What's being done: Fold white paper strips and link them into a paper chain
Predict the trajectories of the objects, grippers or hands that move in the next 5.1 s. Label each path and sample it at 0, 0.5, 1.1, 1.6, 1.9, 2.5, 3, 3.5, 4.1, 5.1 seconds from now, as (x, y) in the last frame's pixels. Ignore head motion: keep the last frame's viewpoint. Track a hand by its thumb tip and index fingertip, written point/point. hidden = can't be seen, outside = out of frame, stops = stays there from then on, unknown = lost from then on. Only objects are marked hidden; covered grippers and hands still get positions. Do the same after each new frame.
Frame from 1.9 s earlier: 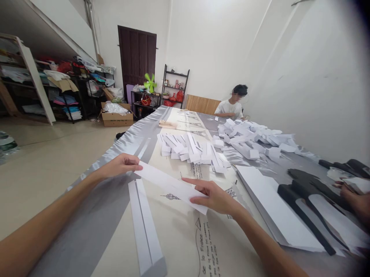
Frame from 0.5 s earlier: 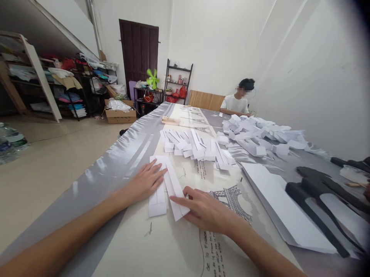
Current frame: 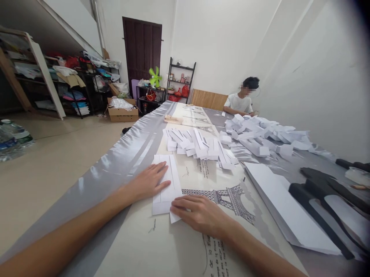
white folded paper strip: (175, 187) (175, 186) (176, 184) (176, 182) (176, 181) (174, 182) (176, 183) (177, 182) stops
left hand: (169, 182)/(169, 168) (169, 182)/(169, 168) (170, 182)/(169, 169) (170, 182)/(170, 171) (174, 183)/(174, 186) (176, 204)/(171, 207) (174, 204)/(168, 206) (169, 204)/(166, 204) (180, 208)/(176, 204) (179, 211)/(173, 202)
right hand: (180, 212)/(171, 215) (177, 218)/(174, 220) (178, 212)/(173, 217) (174, 207)/(173, 209) (174, 207)/(173, 209) (176, 208)/(176, 197) (185, 206)/(183, 199) (189, 208)/(186, 200) (189, 207)/(186, 213) (186, 208)/(196, 215)

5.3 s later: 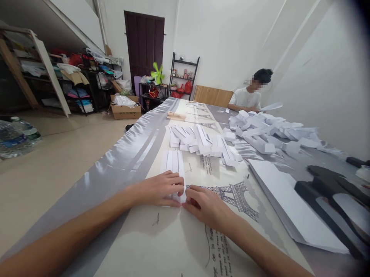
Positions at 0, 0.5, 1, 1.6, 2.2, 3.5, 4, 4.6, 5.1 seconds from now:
white folded paper strip: (179, 173) (177, 171) (179, 171) (182, 171) (182, 172) (179, 171) (179, 172) (178, 171) (183, 161)
left hand: (181, 207)/(178, 199) (182, 201)/(175, 202) (180, 191)/(181, 196) (182, 192)/(183, 194) (186, 192)/(188, 192) (184, 191)/(187, 195) (184, 191)/(182, 198) (184, 194)/(181, 201) (186, 199)/(188, 194)
right hand: (188, 203)/(194, 207) (185, 203)/(187, 205) (193, 191)/(188, 196) (193, 192)/(190, 196) (193, 194)/(189, 195) (196, 192)/(192, 198) (196, 189)/(193, 193) (194, 192)/(188, 180) (191, 183)/(192, 179)

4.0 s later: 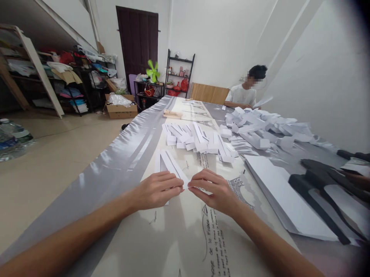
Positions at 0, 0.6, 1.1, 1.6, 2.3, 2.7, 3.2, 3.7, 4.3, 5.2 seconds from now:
white folded paper strip: (175, 170) (174, 169) (179, 159) (190, 151) (230, 131) (221, 147) stops
white folded paper strip: (160, 177) (160, 177) (160, 177) (160, 177) (158, 177) (160, 179) (162, 185) stops
left hand: (180, 188)/(178, 196) (180, 191)/(178, 198) (183, 196)/(184, 191) (181, 185)/(186, 179) (167, 166)/(169, 163) (167, 169)/(169, 162) (166, 167)/(168, 161) (167, 171)/(169, 165) (164, 172)/(169, 165) (162, 170)/(167, 163)
right hand: (192, 186)/(189, 190) (190, 189)/(184, 177) (187, 180)/(188, 177) (189, 177)/(193, 176) (233, 152)/(236, 144) (225, 160)/(224, 153) (227, 156)/(229, 150) (234, 156)/(236, 150) (277, 198)/(271, 201) (277, 188)/(274, 197)

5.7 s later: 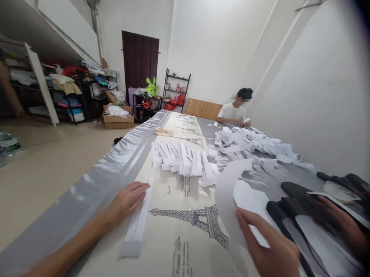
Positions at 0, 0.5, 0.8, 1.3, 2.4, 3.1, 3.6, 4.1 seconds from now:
white paper strip: (228, 202) (156, 184) (149, 197) (149, 208) (158, 233) (158, 228) (156, 229) (157, 231)
left hand: (146, 197)/(152, 190) (157, 192)/(167, 186) (149, 185)/(157, 184) (156, 213)/(162, 210) (157, 198)/(150, 208) (150, 190)/(151, 193) stops
right hand: (241, 221)/(235, 213) (162, 211)/(153, 209) (160, 196)/(153, 195) (168, 191)/(159, 185) (149, 219)/(147, 210) (151, 218)/(151, 217) (149, 221)/(149, 218) (152, 211)/(151, 213)

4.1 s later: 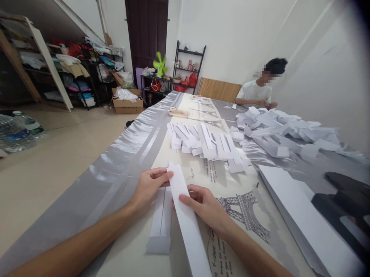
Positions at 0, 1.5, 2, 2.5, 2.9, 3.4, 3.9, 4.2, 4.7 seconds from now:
white paper strip: (188, 218) (193, 225) (193, 225) (194, 228) (195, 229) (191, 220) (190, 219) (190, 217) (191, 206)
left hand: (176, 173)/(174, 173) (182, 180)/(184, 179) (183, 183)/(185, 181) (186, 186)/(187, 184) (186, 185)/(187, 184) (177, 173)/(175, 171) (172, 167)/(170, 166) (170, 164)/(168, 164) (181, 176)/(177, 189)
right hand: (181, 195)/(177, 197) (189, 182)/(188, 192) (191, 181)/(188, 186) (192, 181)/(189, 184) (194, 179)/(190, 183) (185, 189)/(185, 201) (185, 191)/(185, 202) (185, 192)/(185, 202) (189, 187)/(185, 191)

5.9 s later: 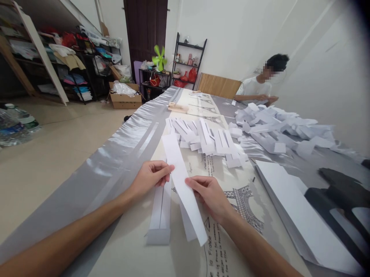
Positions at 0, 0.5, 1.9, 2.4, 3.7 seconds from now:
white paper strip: (183, 186) (180, 179) (176, 169) (174, 165) (170, 155)
left hand: (176, 167)/(167, 180) (178, 172)/(166, 186) (177, 171)/(172, 182) (178, 174)/(173, 185) (179, 175)/(175, 182)

